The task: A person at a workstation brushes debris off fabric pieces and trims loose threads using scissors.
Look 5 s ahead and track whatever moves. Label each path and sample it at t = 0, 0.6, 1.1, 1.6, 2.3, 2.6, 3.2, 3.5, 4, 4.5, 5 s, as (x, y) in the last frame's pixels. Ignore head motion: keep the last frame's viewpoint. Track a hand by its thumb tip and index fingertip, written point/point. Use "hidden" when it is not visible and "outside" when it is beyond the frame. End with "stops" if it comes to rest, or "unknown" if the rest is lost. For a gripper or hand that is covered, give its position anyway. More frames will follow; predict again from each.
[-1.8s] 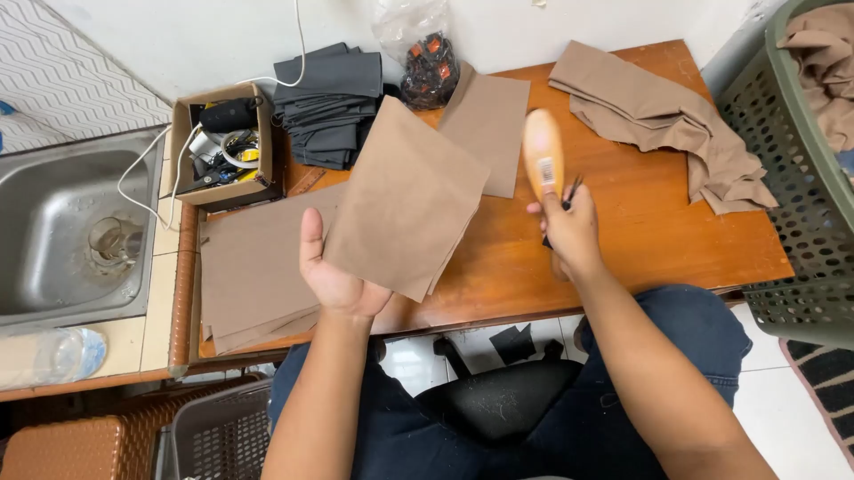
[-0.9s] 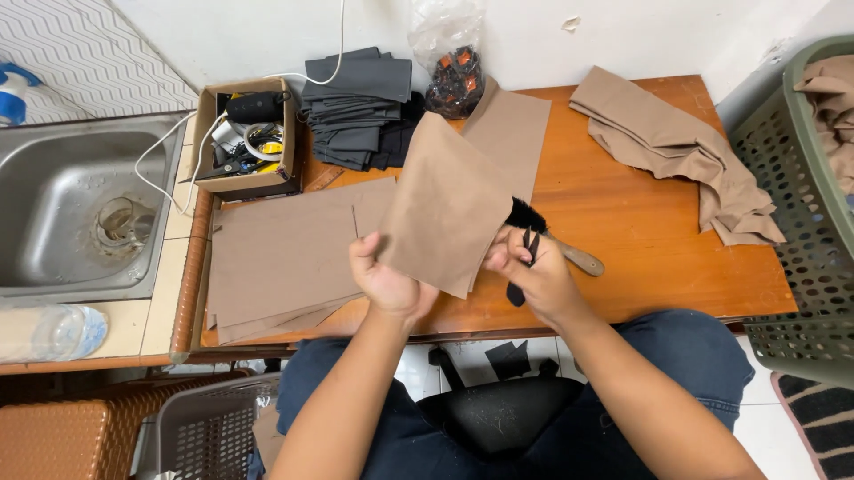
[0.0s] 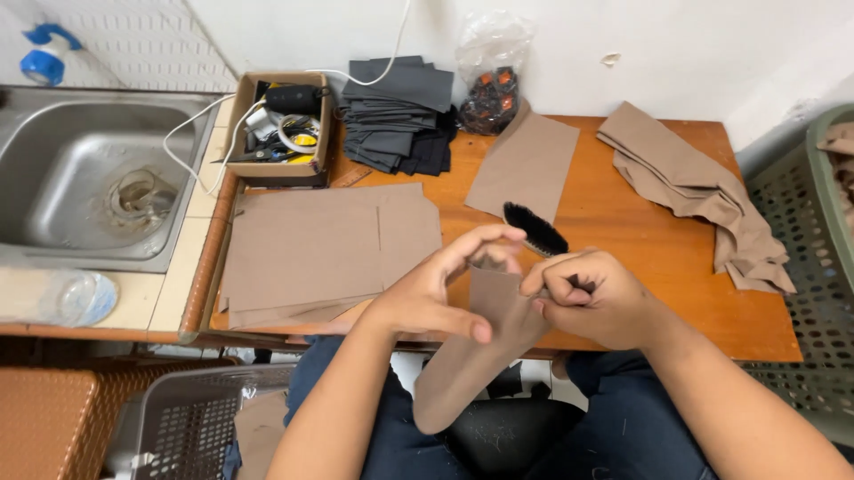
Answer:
tan fabric piece: (483, 340) (439, 334) (413, 331) (448, 337) (550, 314) (533, 306) stops
black thread snips: (580, 285) (512, 302) (499, 321) (496, 300) (578, 293) (573, 301) (566, 301) stops
left hand: (495, 349)/(520, 236) (431, 325)/(427, 320) (428, 324)/(415, 321) (458, 327)/(463, 323) (550, 313)/(553, 299) (560, 312)/(562, 298) (558, 317)/(561, 307) (562, 316)/(563, 306) (563, 316)/(564, 306) (559, 317)/(560, 307) (558, 311)/(559, 304)
right hand: (532, 306)/(589, 305) (479, 317)/(517, 321) (488, 296)/(505, 320) (495, 304)/(477, 305) (594, 260)/(572, 293) (580, 271)/(603, 320) stops

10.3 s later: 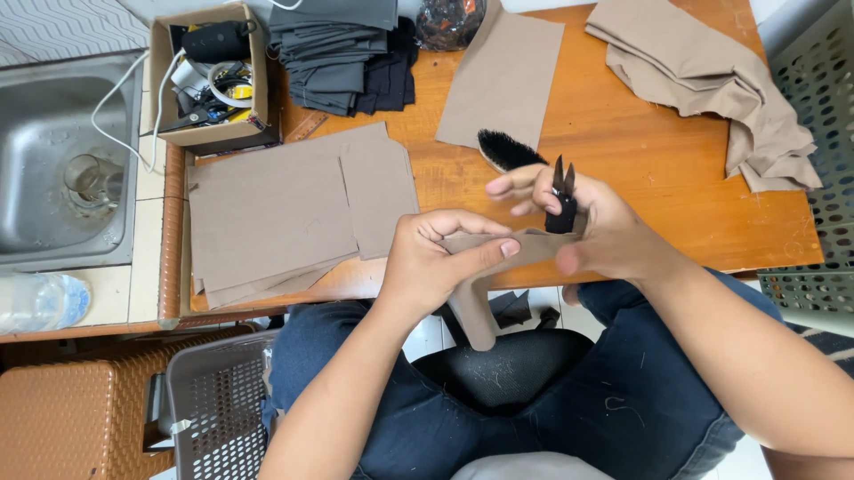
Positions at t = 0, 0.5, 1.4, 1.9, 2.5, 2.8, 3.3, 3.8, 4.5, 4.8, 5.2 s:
tan fabric piece: (500, 264) (509, 228) (530, 222) (548, 216) (544, 214) (544, 210) (532, 201) (527, 207) (511, 231) (526, 247) (517, 268)
black thread snips: (562, 200) (621, 153) (659, 148) (669, 141) (693, 146) (676, 165) (703, 141) (740, 148) (671, 190) (603, 264) (608, 275)
left hand: (513, 247)/(508, 228) (453, 219)/(443, 196) (474, 230)/(472, 234) (475, 232)/(470, 226) (479, 250)/(457, 256) (457, 222)/(452, 227) (455, 204)/(440, 176) (441, 200)/(429, 191) (484, 219)/(492, 230) (514, 246)/(524, 241) (517, 251)/(513, 235)
right hand: (563, 269)/(560, 219) (554, 189)/(612, 177) (567, 181)/(633, 179) (591, 159)/(642, 169) (593, 153)/(656, 175) (588, 161)/(648, 187) (605, 151)/(672, 166) (630, 176)/(705, 182) (602, 228)/(669, 210) (524, 261)/(587, 281) (532, 255)/(585, 287)

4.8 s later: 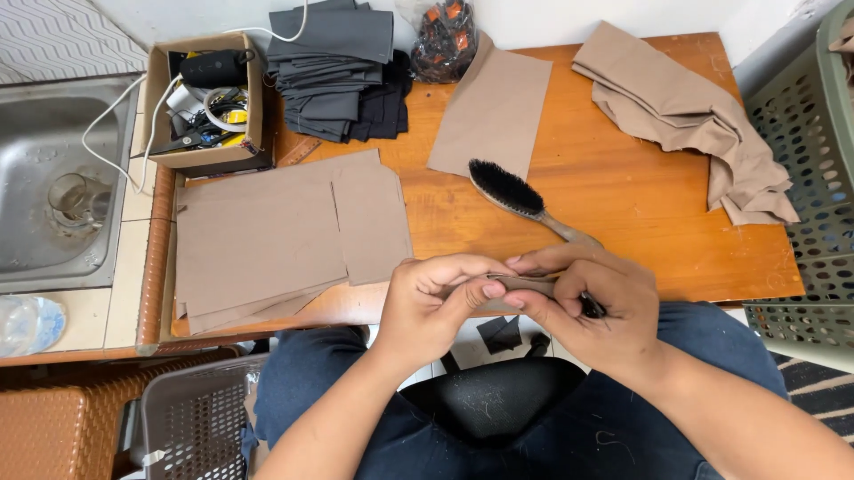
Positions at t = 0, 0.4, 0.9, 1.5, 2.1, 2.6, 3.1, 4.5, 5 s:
tan fabric piece: (514, 285) (504, 307) (507, 302) (507, 305) (503, 312) (496, 311) (507, 313) (516, 310) (524, 310)
black thread snips: (590, 305) (595, 316) (596, 302) (598, 292) (592, 283) (591, 282) (593, 266) (580, 254) (592, 241)
left hand: (501, 284)/(511, 279) (504, 290)/(500, 274) (501, 281)/(500, 275) (486, 263)/(488, 271) (500, 283)/(503, 274) (503, 289)/(508, 281) (512, 293)/(509, 277) (508, 291)/(499, 270) (510, 296)/(500, 255)
right hand: (511, 299)/(574, 321) (519, 293)/(573, 328) (522, 287)/(578, 321) (517, 291)/(576, 316) (513, 289)/(573, 311) (509, 295)/(579, 308) (525, 279)/(582, 295) (518, 284)/(574, 282) (526, 258)/(578, 270)

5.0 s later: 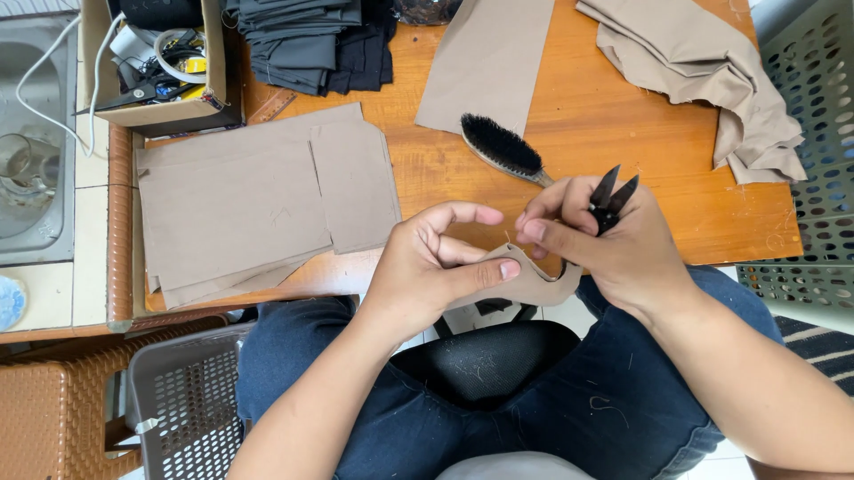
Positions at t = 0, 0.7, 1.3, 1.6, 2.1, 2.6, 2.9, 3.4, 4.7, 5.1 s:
black thread snips: (607, 207) (602, 215) (618, 205) (600, 231) (600, 226) (538, 254) (532, 255) stops
left hand: (512, 270)/(500, 224) (522, 278)/(513, 229) (525, 277)/(519, 254) (506, 258)/(506, 244) (507, 254)/(511, 240) (514, 267)/(516, 251) (520, 272)/(519, 255) (517, 267)/(520, 253) (527, 272)/(526, 255) (527, 270)/(526, 257)
right hand: (530, 226)/(591, 240) (522, 241)/(591, 247) (546, 214)/(609, 241) (524, 260)/(595, 264) (524, 255)/(593, 266) (555, 242)/(522, 259) (555, 243)/(527, 262) (551, 238)/(532, 264) (555, 230)/(541, 272) (549, 234)/(533, 265)

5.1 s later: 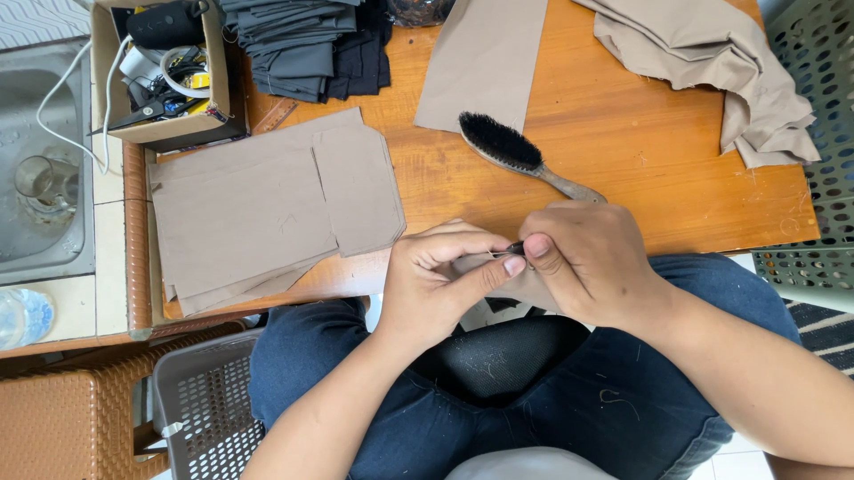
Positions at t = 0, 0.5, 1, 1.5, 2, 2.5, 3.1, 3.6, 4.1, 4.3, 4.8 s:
tan fabric piece: (524, 287) (525, 288) (512, 279) (514, 288) (512, 287) (510, 292) (511, 291) (488, 263) (491, 263) (484, 242) (526, 213)
black thread snips: (516, 248) (515, 248) (522, 233) (515, 252) (510, 251) (512, 252) (533, 228) (569, 216) (580, 217) (644, 206) (665, 164)
left hand: (517, 265)/(516, 253) (517, 264)/(515, 252) (502, 245)/(502, 233) (518, 272)/(519, 260) (510, 270)/(513, 258) (514, 275)/(518, 263) (514, 266)/(516, 256) (450, 202)/(462, 194) (490, 280)/(476, 279) (465, 279)/(435, 275) (235, 193)/(240, 188)
right hand: (536, 229)/(524, 260) (540, 227)/(521, 258) (543, 211)/(533, 254) (536, 231)/(524, 268) (529, 234)/(518, 261) (534, 236)/(502, 246) (555, 211)/(531, 257) (517, 248)/(573, 240) (518, 237)/(585, 226) (558, 192)/(634, 226) (594, 146)/(647, 178)

